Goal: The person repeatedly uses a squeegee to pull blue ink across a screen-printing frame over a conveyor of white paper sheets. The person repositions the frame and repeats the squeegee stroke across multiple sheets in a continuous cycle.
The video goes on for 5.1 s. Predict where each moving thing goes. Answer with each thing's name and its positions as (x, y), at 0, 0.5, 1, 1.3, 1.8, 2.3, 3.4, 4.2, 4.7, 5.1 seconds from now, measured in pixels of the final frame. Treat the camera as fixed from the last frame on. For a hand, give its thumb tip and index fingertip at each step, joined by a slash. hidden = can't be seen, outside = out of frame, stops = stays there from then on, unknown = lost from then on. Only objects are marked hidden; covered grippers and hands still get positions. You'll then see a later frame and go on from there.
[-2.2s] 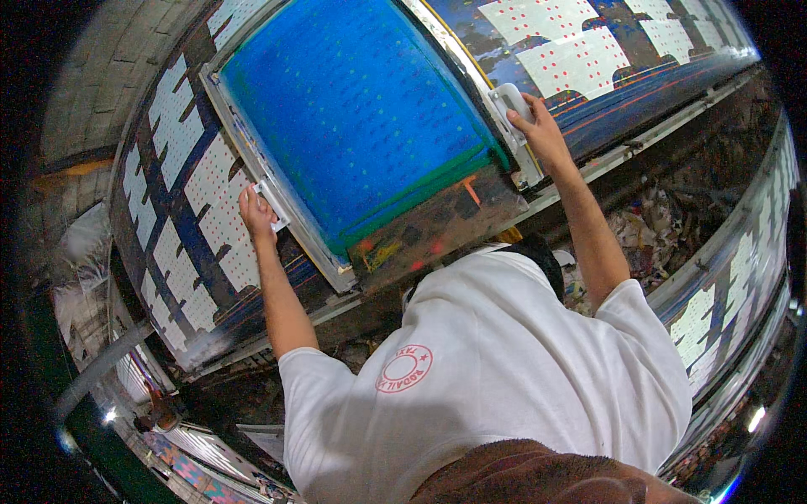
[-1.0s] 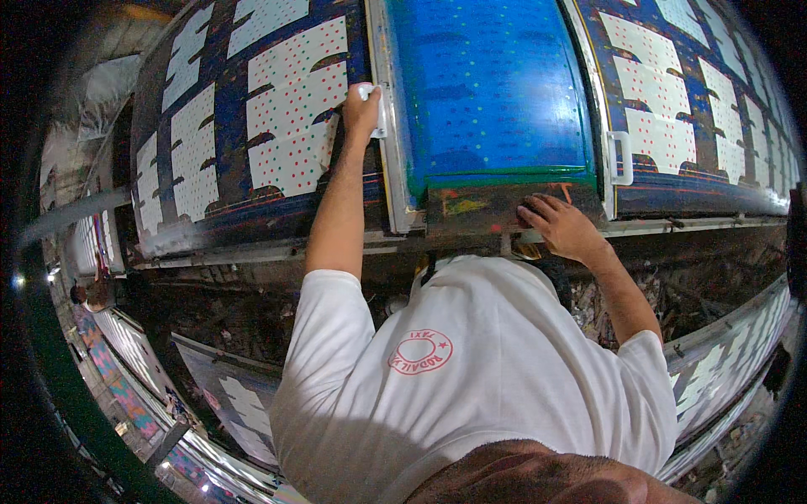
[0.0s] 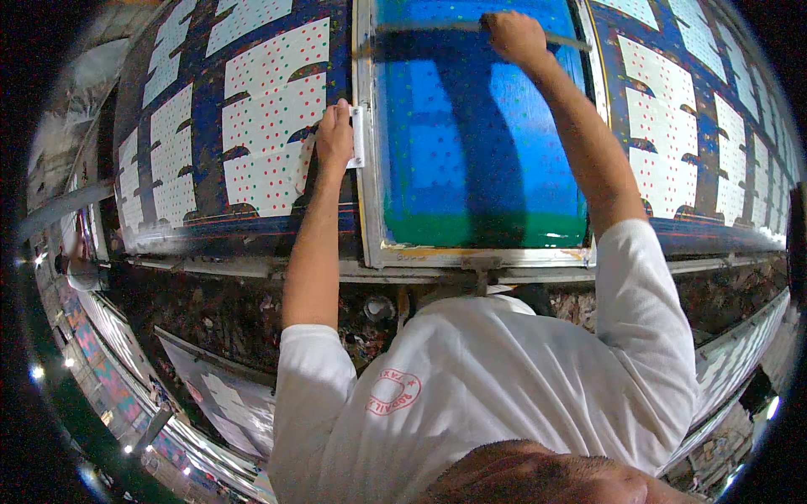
blue mesh screen-printing frame: (479, 116) (480, 121) (482, 130) (483, 129) (478, 114) (466, 102) (577, 108) (665, 142) (662, 147) (631, 135)
paint-stained wooden squeegee: (477, 28) (485, 6) (489, 106) (487, 224) (484, 242) (464, 239) (551, 250) (650, 251) (647, 250) (659, 256)
left hand: (342, 103)/(348, 115) (338, 105)/(341, 122) (338, 95)/(346, 113) (343, 88)/(349, 103) (341, 88)/(345, 103) (323, 98)/(320, 104) (374, 61)/(377, 71) (568, 93)/(552, 96) (576, 99)/(557, 102) (558, 92)/(538, 94)
right hand: (490, 29)/(491, 27) outside (511, 107)/(503, 101) (511, 223)/(502, 207) (513, 254)/(501, 228) (590, 236)/(599, 212) (665, 217)/(667, 193) (706, 212)/(707, 198) (703, 216)/(706, 202) (673, 265)/(677, 248)

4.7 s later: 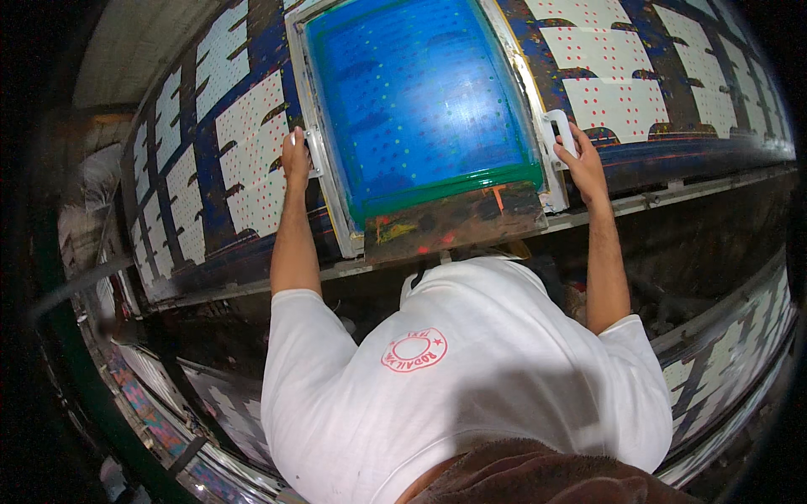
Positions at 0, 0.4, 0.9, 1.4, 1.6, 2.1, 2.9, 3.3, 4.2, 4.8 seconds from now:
blue mesh screen-printing frame: (416, 103) (427, 105) (427, 113) (419, 103) (420, 114) (421, 114) (425, 108) (417, 97) (415, 101) (432, 93)
paint-stained wooden squeegee: (454, 223) (444, 227) (444, 213) (403, 69) (385, 26) (383, 12) (443, 202) (444, 210) (455, 225) (457, 225)
right hand: (556, 146)/(569, 125) (486, 231)/(472, 208) (472, 213)/(449, 194) (415, 67)/(408, 63) (392, 22)/(393, 20) (381, 0)/outside (467, 195)/(450, 186) (477, 210)/(455, 194) (569, 134)/(568, 119) (563, 137)/(565, 110)

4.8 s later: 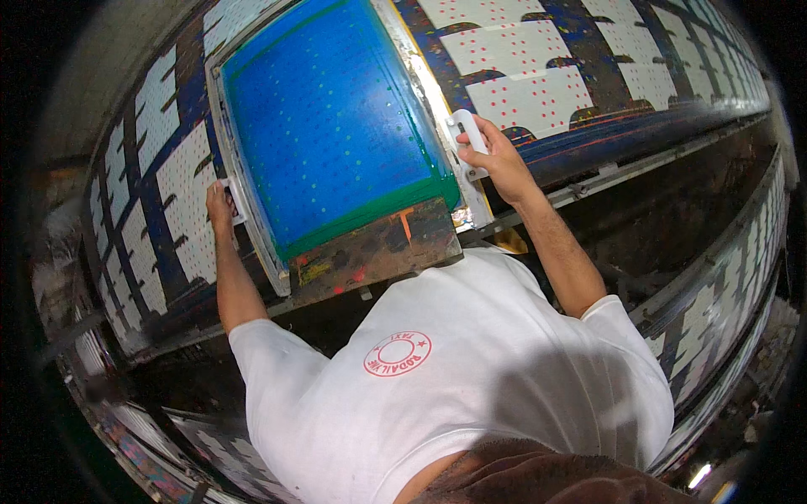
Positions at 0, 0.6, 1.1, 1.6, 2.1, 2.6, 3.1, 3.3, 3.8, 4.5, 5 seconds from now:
blue mesh screen-printing frame: (334, 126) (496, 76) (517, 77) (506, 94) (509, 97) (519, 93) (506, 75) (501, 79) stops
paint-stained wooden squeegee: (376, 252) (537, 177) (555, 177) (537, 185) (551, 160) (566, 169) (499, 41) outside outside (488, 26) (553, 162)
left hand: (219, 179)/(226, 180) (351, 86)/(340, 87) (388, 86)/(371, 85) (390, 84)/(379, 85) (388, 81)/(380, 84) (395, 77)/(386, 79) (390, 84)/(385, 91) (386, 87)/(381, 97) (384, 90)/(378, 100) (381, 84)/(381, 100) (386, 76)/(378, 88)
right hand: (462, 150)/(467, 119) (604, 96)/(602, 83) (615, 102)/(609, 91) (603, 148)/(599, 128) (575, 156)/(557, 141) (592, 166)/(568, 151) (514, 46)/(500, 35) outside outside (500, 25)/(492, 23) (565, 158)/(554, 148)

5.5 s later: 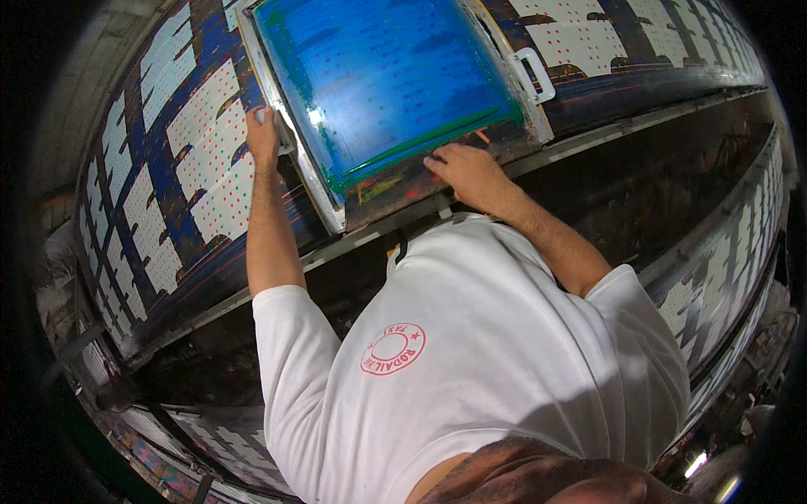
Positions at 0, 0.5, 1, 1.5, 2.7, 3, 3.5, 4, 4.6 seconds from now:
blue mesh screen-printing frame: (385, 78) (374, 85) (389, 55) (441, 21) (546, 19) (551, 20) (552, 21) (547, 29) (546, 37)
paint-stained wooden squeegee: (435, 174) (429, 191) (440, 181) (484, 150) (587, 128) (606, 113) (590, 80) outside hidden
left hand: (268, 106)/(262, 108) (265, 113)/(255, 120) (254, 117)/(253, 128) (257, 75)/(267, 78) (461, 13)/(448, 22) (462, 10)/(444, 15) (453, 8)/(441, 20) (446, 19)/(432, 28) (451, 16)/(432, 29)
right hand: (457, 178)/(434, 162) (524, 113)/(524, 81) (528, 79)/(534, 61) (572, 54)/(577, 33) (648, 81)/(648, 62) (637, 121)/(625, 109) (607, 85)/(596, 65) outside outside

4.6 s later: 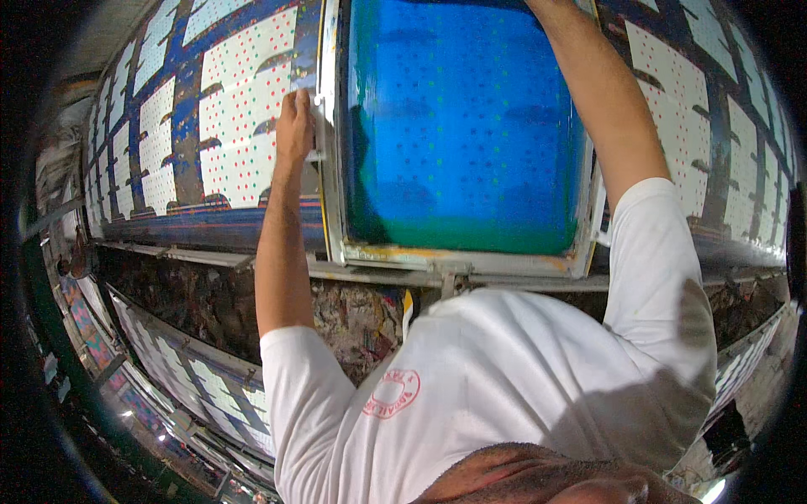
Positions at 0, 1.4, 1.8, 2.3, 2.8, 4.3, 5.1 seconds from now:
blue mesh screen-printing frame: (460, 120) (466, 106) (452, 96) (481, 102) (604, 121) (644, 154) (659, 149)
paint-stained wooden squeegee: hidden (465, 260) (442, 237) (464, 260) (571, 256) (623, 250) (662, 173)
left hand: (303, 91)/(304, 94) (302, 76)/(304, 90) (299, 83)/(296, 93) (291, 87)/(300, 96) (375, 31)/(387, 39) (578, 86)/(556, 83) (580, 84)/(560, 92)
right hand: outside (488, 287)/(478, 256) (609, 215)/(622, 192) (614, 207)/(614, 185) (690, 213)/(689, 192) (670, 283)/(675, 263) (667, 192)/(669, 169)

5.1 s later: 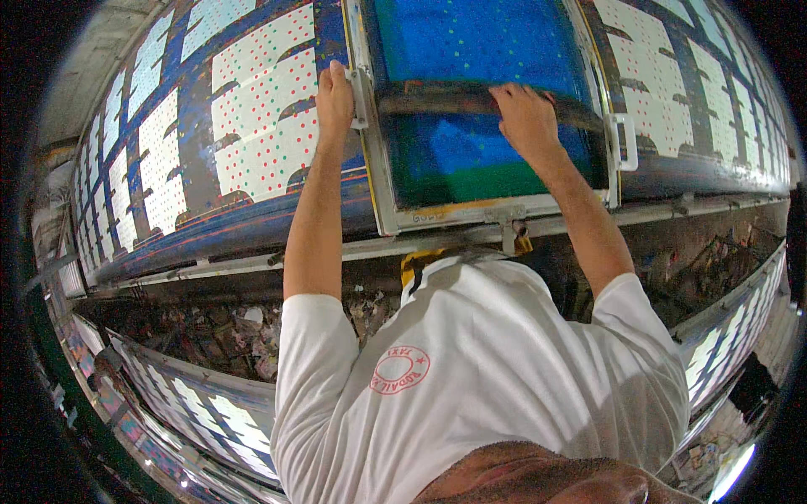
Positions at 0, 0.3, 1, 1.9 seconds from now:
paint-stained wooden squeegee: (489, 101) outside hidden (506, 177)
left hand: (334, 62)/(342, 75) (334, 68)/(337, 84) (326, 75)/(336, 90) (333, 54)/(331, 63)
right hand: (508, 119)/(496, 91) (467, 2)/outside outside (534, 187)/(520, 163)

